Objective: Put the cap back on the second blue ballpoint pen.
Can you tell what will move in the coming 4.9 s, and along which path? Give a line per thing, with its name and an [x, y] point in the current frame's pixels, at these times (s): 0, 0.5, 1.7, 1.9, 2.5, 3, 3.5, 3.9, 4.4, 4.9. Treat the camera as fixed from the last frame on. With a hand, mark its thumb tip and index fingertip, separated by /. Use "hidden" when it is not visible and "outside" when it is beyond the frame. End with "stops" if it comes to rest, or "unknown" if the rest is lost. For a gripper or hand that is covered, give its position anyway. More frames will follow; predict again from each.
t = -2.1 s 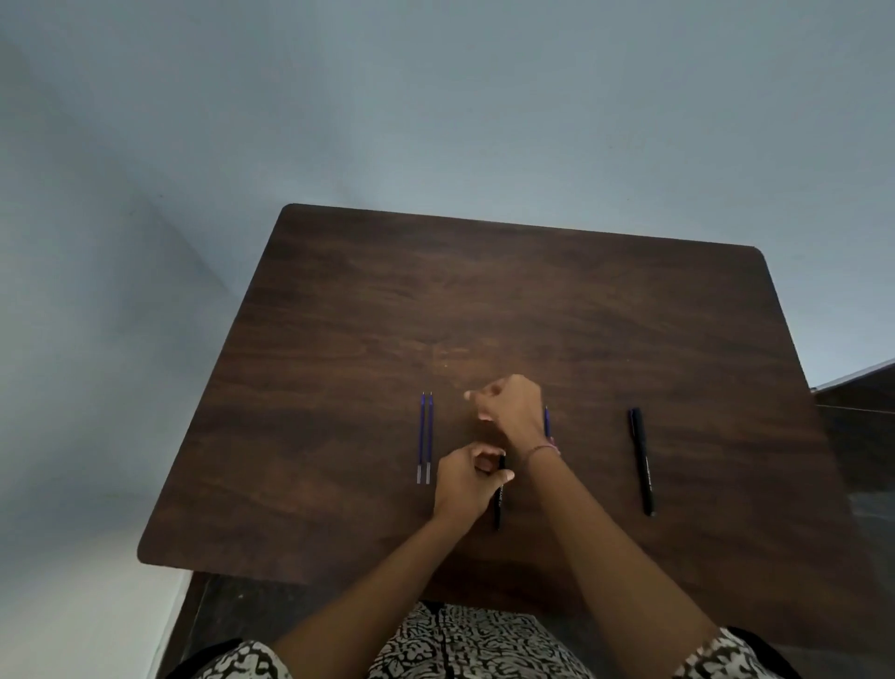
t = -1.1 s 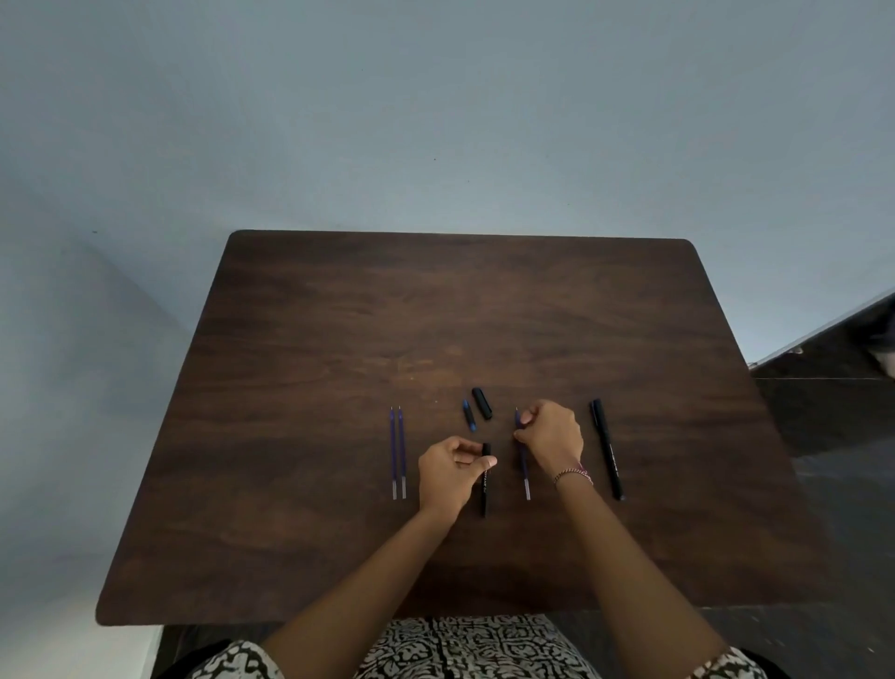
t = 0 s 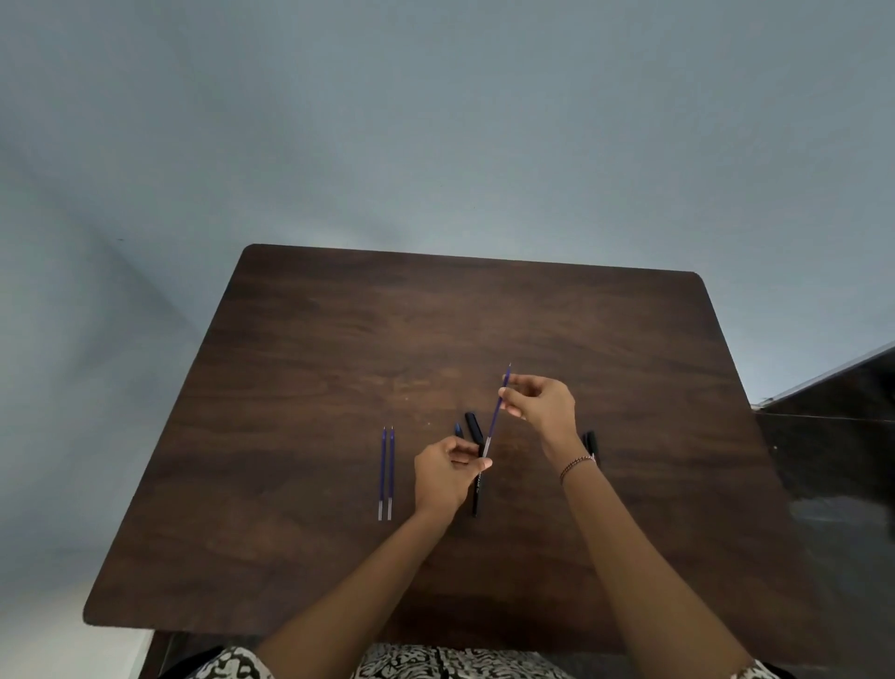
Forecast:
black pen barrel: [477, 480] [477, 478] [478, 474] [474, 472] [457, 477] [456, 477] [466, 472] [476, 476] stops
blue ink refill: [496, 412] [502, 396] [491, 433] [485, 431] [462, 439] [460, 438] [473, 431] [484, 434] [486, 436] hidden
blue and black pen tip section: [457, 433] [457, 433] [457, 433] [457, 433] [463, 426] [467, 421] [488, 406] [500, 388] [492, 396] [484, 420]
left hand: [490, 463]/[480, 452] [490, 462]/[480, 452] [491, 458]/[484, 447] [486, 456]/[478, 446] [467, 464]/[458, 453] [465, 463]/[457, 450] [476, 459]/[468, 446] [485, 461]/[478, 448] stops
right hand: [501, 394]/[505, 383] [507, 379]/[511, 366] [487, 438]/[486, 423] [497, 431]/[492, 415] [478, 436]/[474, 442] [475, 437]/[473, 441] [488, 403]/[490, 411] [498, 387]/[506, 370] [490, 397]/[497, 380] [481, 425]/[478, 406]

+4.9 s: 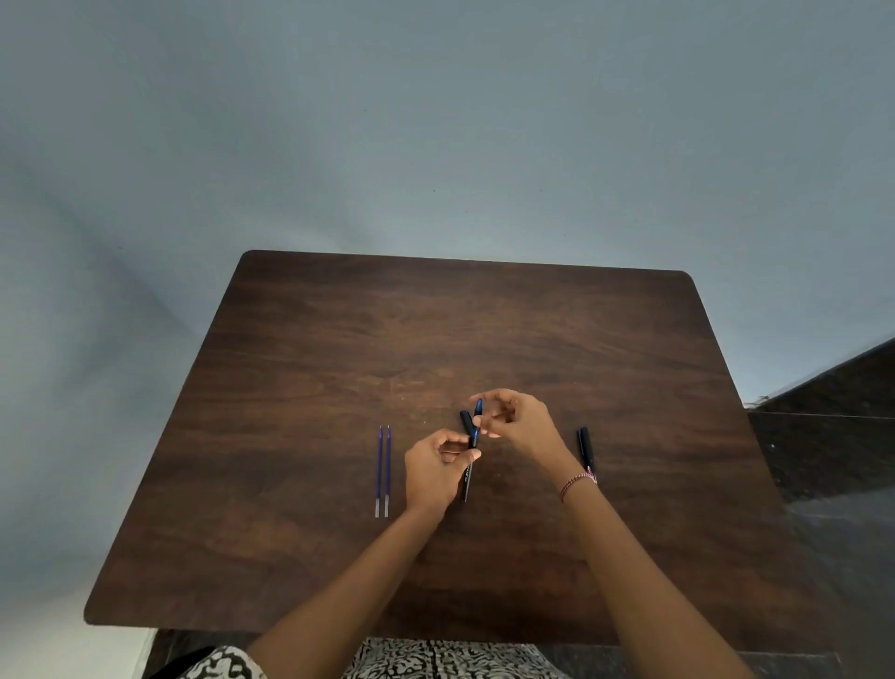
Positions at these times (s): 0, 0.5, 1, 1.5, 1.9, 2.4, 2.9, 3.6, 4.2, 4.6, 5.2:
blue and black pen tip section: [477, 416] [482, 420] [479, 416] [478, 414] [478, 413] [480, 415] [474, 419] [472, 423] [458, 424] [458, 428] [465, 427]
black and blue pen cap: [467, 423] [467, 423] [467, 423] [467, 423] [467, 423] [467, 423] [467, 423] [467, 423] [467, 423] [469, 422] [470, 397]
left hand: [478, 455]/[471, 442] [479, 454]/[473, 440] [477, 447]/[473, 435] [478, 450]/[474, 436] [477, 446]/[472, 433] [478, 450]/[474, 436] [474, 453]/[470, 439] [475, 457]/[468, 446] [465, 460]/[457, 453] [462, 462]/[455, 455] [468, 460]/[462, 451]
right hand: [475, 421]/[471, 403] [469, 419]/[480, 416] [475, 406]/[468, 401] [479, 410]/[466, 403] [476, 415]/[465, 405] [464, 417]/[475, 419] [463, 418]/[462, 417] [471, 419]/[464, 416] [478, 404]/[475, 414] [469, 430]/[471, 417] [469, 400]/[474, 380]

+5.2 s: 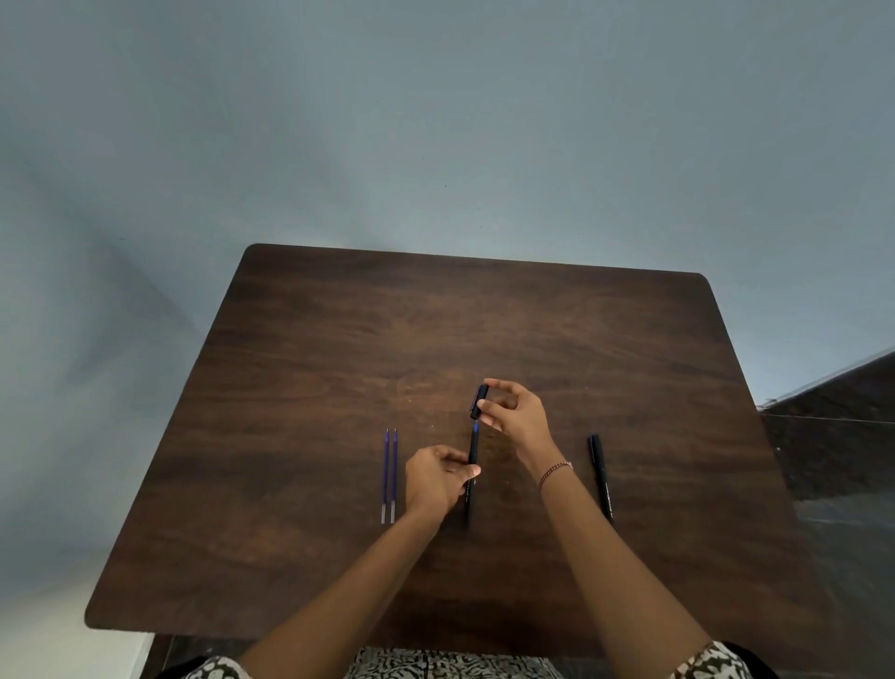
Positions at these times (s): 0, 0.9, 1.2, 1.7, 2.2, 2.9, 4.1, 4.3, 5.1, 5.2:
black pen barrel: [470, 484] [468, 469] [473, 473] [481, 484] [486, 477] [487, 469] [529, 485] [546, 493] [586, 504] [589, 505]
black and blue pen cap: [480, 402] [474, 415] [478, 418] [487, 430] [492, 421] [493, 418] [522, 434] [545, 441] [585, 452] [587, 453]
capped black ballpoint pen: [601, 484] [601, 484] [601, 484] [601, 484] [601, 484] [601, 484] [601, 484] [601, 484] [625, 488] [627, 489]
left hand: [477, 467]/[471, 458] [477, 456]/[474, 443] [480, 465]/[474, 448] [489, 473]/[483, 456] [495, 464]/[485, 450] [495, 470]/[485, 451] [535, 477]/[524, 468] [551, 483]/[542, 474] [590, 493]/[581, 483] [594, 496]/[584, 483]
right hand: [479, 405]/[484, 385] [466, 443]/[474, 397] [471, 446]/[479, 402] [478, 453]/[490, 415] [476, 448]/[490, 399] [482, 445]/[490, 395] [530, 454]/[529, 438] [587, 461]/[587, 452] [604, 485]/[608, 474] [606, 486]/[609, 475]

